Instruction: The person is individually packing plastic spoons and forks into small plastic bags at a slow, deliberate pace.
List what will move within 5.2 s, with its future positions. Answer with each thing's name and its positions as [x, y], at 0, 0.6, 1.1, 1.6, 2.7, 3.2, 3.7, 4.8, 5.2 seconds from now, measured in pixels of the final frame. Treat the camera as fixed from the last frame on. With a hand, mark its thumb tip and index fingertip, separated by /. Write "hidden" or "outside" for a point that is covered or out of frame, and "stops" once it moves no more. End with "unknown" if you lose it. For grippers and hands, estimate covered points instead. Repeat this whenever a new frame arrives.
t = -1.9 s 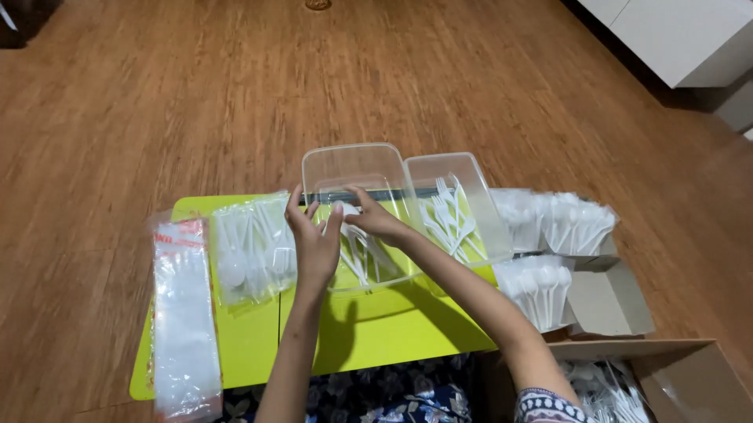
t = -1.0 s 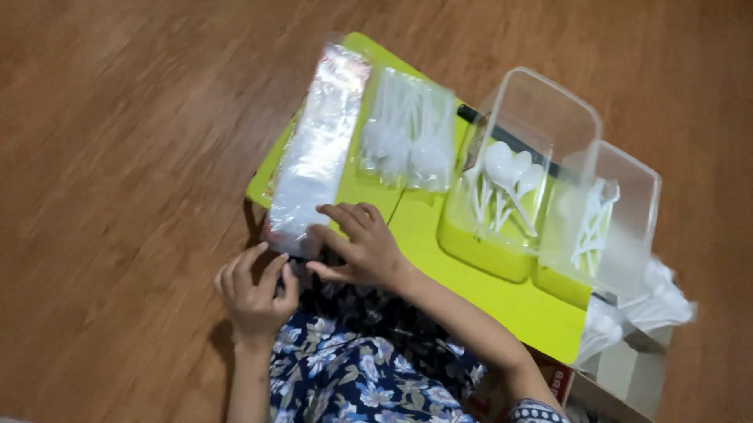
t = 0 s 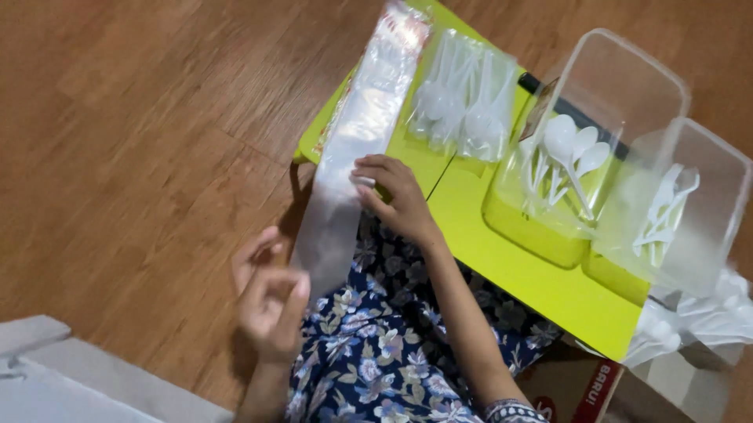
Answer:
small clear plastic bag: [327, 229] [524, 292] [536, 274] [529, 271] [540, 276] [534, 276] [533, 278] [538, 279] [528, 272]
white plastic fork: hidden hidden hidden [674, 199] [608, 260] [615, 271] [602, 262] [595, 257] [553, 253]
left hand: [308, 286]/[307, 286] [557, 261]/[572, 250] [548, 248]/[556, 231] [539, 242]/[537, 234] [541, 254]/[543, 251] [544, 256]/[541, 248] [541, 262]/[540, 258] [553, 264]/[549, 256] [547, 255]/[545, 247]
right hand: [360, 195]/[354, 176] [560, 304]/[590, 252] [652, 199]/[689, 181] [668, 198]/[693, 179] [620, 265]/[655, 265] [637, 279]/[674, 285] [617, 267]/[659, 268] [609, 259]/[631, 247] [556, 251]/[598, 227]

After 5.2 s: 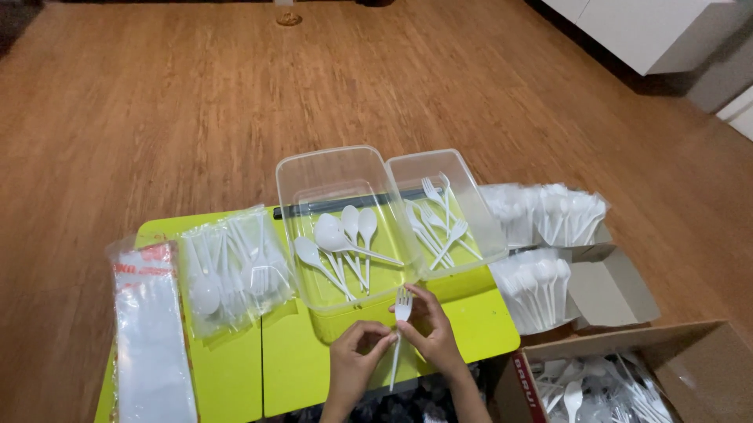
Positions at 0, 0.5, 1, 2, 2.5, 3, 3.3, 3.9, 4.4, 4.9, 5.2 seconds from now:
small clear plastic bag: [395, 367] [395, 366] [388, 376] [391, 383] [391, 382] [391, 373] [397, 363] [400, 365] [393, 377] [393, 397] [398, 402]
white plastic fork: [399, 333] [396, 351] [392, 354] [388, 361] [388, 364] [393, 367] [395, 368] [400, 370] [391, 388] [392, 400] [402, 403]
white plastic spoon: hidden hidden hidden hidden [350, 262] [435, 256] [432, 295] [419, 302] [401, 324] [388, 388] [395, 403]
left hand: [394, 340]/[389, 335] [384, 339]/[378, 333] [381, 338]/[376, 330] [376, 334]/[369, 320] [374, 336]/[378, 328] [380, 341]/[385, 332] [389, 346]/[393, 340] [395, 343]/[393, 338] [394, 354]/[387, 327] [389, 379]/[389, 369] [379, 387]/[371, 366]
right hand: [399, 328]/[406, 286] [366, 260]/[366, 241] [350, 263]/[348, 250] [374, 274]/[373, 258] [369, 269]/[369, 262] [429, 271]/[426, 255] [430, 306]/[431, 295] [411, 319]/[411, 306] [417, 313]/[422, 293] [402, 403]/[409, 336] [400, 418]/[401, 360]

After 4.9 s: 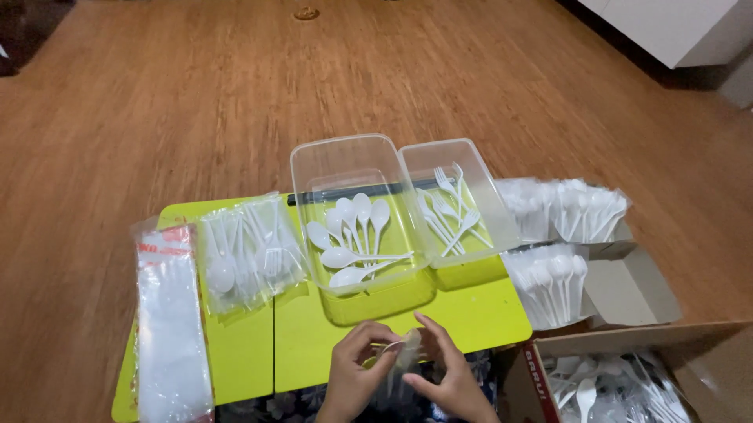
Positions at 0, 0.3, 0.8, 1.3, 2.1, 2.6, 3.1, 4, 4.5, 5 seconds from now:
small clear plastic bag: [399, 374] [403, 376] [390, 398] [366, 400] [260, 246] [273, 243] [271, 254] stops
white plastic fork: [398, 376] [407, 378] [400, 404] [366, 392] [258, 248] hidden hidden hidden hidden hidden
white plastic spoon: [394, 364] [401, 379] [386, 406] [355, 415] [244, 255] hidden hidden hidden hidden hidden
small clear plastic bag: hidden hidden hidden hidden hidden hidden hidden [173, 416] outside outside
left hand: [396, 355]/[396, 345] [385, 359]/[378, 339] [351, 397]/[349, 384] [309, 387]/[315, 379] [280, 281]/[285, 270] [306, 295]/[308, 294] outside outside outside outside
right hand: [407, 380]/[417, 317] [405, 394]/[408, 340] [404, 415]/[391, 382] [384, 401]/[373, 384] [355, 383]/[338, 361] [341, 400]/[322, 384] [271, 417]/[258, 399] outside outside outside/[182, 422]

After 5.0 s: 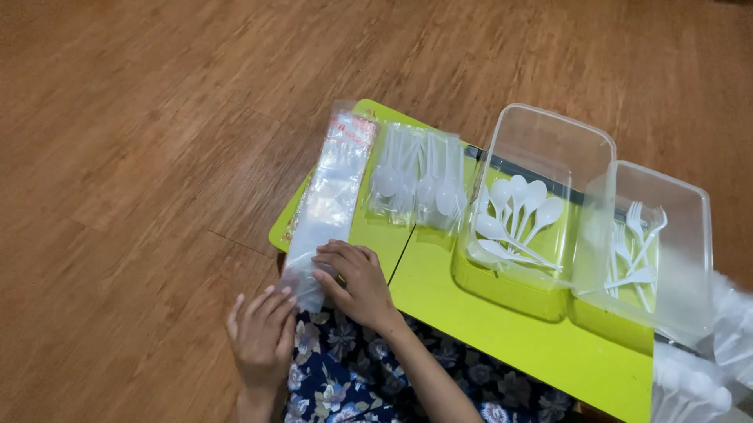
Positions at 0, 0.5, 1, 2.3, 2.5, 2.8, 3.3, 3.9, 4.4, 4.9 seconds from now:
small clear plastic bag: [306, 276] [305, 285] [304, 278] [391, 382] [459, 385] [515, 382] [518, 354] [521, 346] stops
white plastic fork: hidden hidden hidden hidden hidden hidden hidden hidden [624, 246] [698, 251]
left hand: [294, 312]/[294, 300] [294, 322]/[297, 313] [297, 320]/[297, 307] [409, 315]/[415, 306] [503, 337]/[507, 327] [529, 325]/[529, 320] [527, 310]/[526, 305] stops
right hand: [315, 276]/[315, 262] [308, 287]/[313, 259] [314, 282]/[316, 244] [458, 305]/[437, 285] [591, 295]/[612, 275] [611, 269]/[646, 244] [602, 270]/[605, 256] [594, 265]/[593, 257] [605, 254]/[621, 239] [658, 250]/[690, 247]

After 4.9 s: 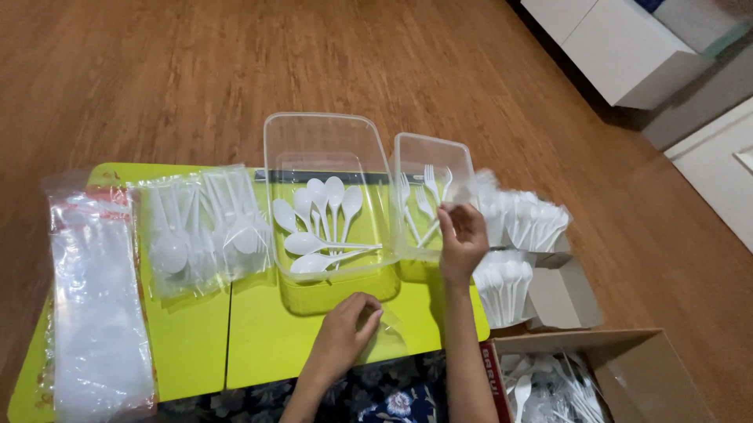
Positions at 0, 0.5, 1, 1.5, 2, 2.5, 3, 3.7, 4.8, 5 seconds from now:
white plastic fork: [461, 206] [455, 285] [446, 285] [416, 285] [400, 315] [396, 338] [390, 337] [391, 343] [396, 348] [397, 349]
white plastic spoon: hidden hidden hidden hidden hidden hidden hidden [455, 275] [419, 301] [441, 300]
left hand: [378, 317]/[376, 312] [386, 326]/[386, 322] [388, 325]/[385, 321] [391, 326]/[389, 321] [387, 334]/[387, 320] [384, 324]/[381, 313] [378, 319]/[379, 314] [387, 325]/[390, 315] [388, 331]/[385, 323] [390, 330]/[385, 322]
right hand: [440, 216]/[456, 205] [441, 287]/[442, 284] [433, 288]/[434, 283] [402, 300]/[402, 296] [410, 304]/[394, 303] [412, 278]/[416, 268] [358, 198]/[357, 183] [487, 264]/[494, 253] [445, 292]/[444, 282] [476, 292]/[479, 282]

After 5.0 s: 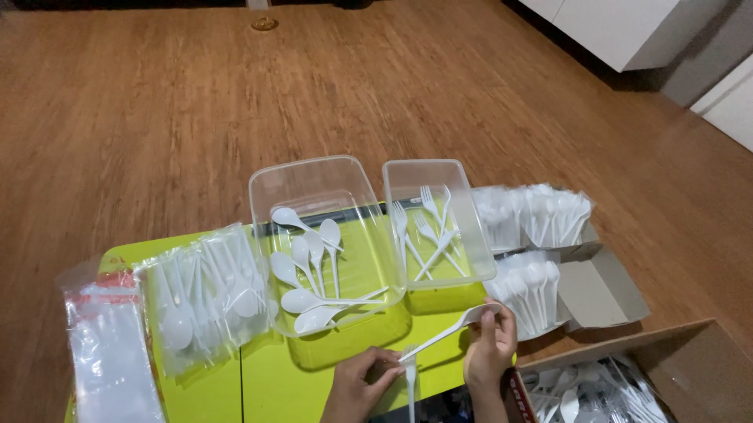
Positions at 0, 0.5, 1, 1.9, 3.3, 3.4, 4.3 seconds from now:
small clear plastic bag: [408, 391] [409, 393] [412, 395] [404, 390] outside [184, 422] [176, 316]
white plastic fork: [412, 394] [413, 396] [415, 396] [414, 395] outside outside hidden
white plastic spoon: [452, 329] [427, 339] [411, 345] [393, 399] outside outside hidden
left hand: [401, 373]/[396, 365] [404, 376]/[397, 369] [406, 386]/[399, 364] [399, 364]/[394, 359] [211, 419]/[227, 409] [127, 399]/[144, 365] [198, 409]/[185, 387]
right hand: [487, 315]/[489, 303] [449, 325]/[447, 313] [431, 334]/[435, 314] [408, 365]/[408, 347] [310, 392]/[302, 346] [305, 389]/[297, 352] outside/[266, 418]

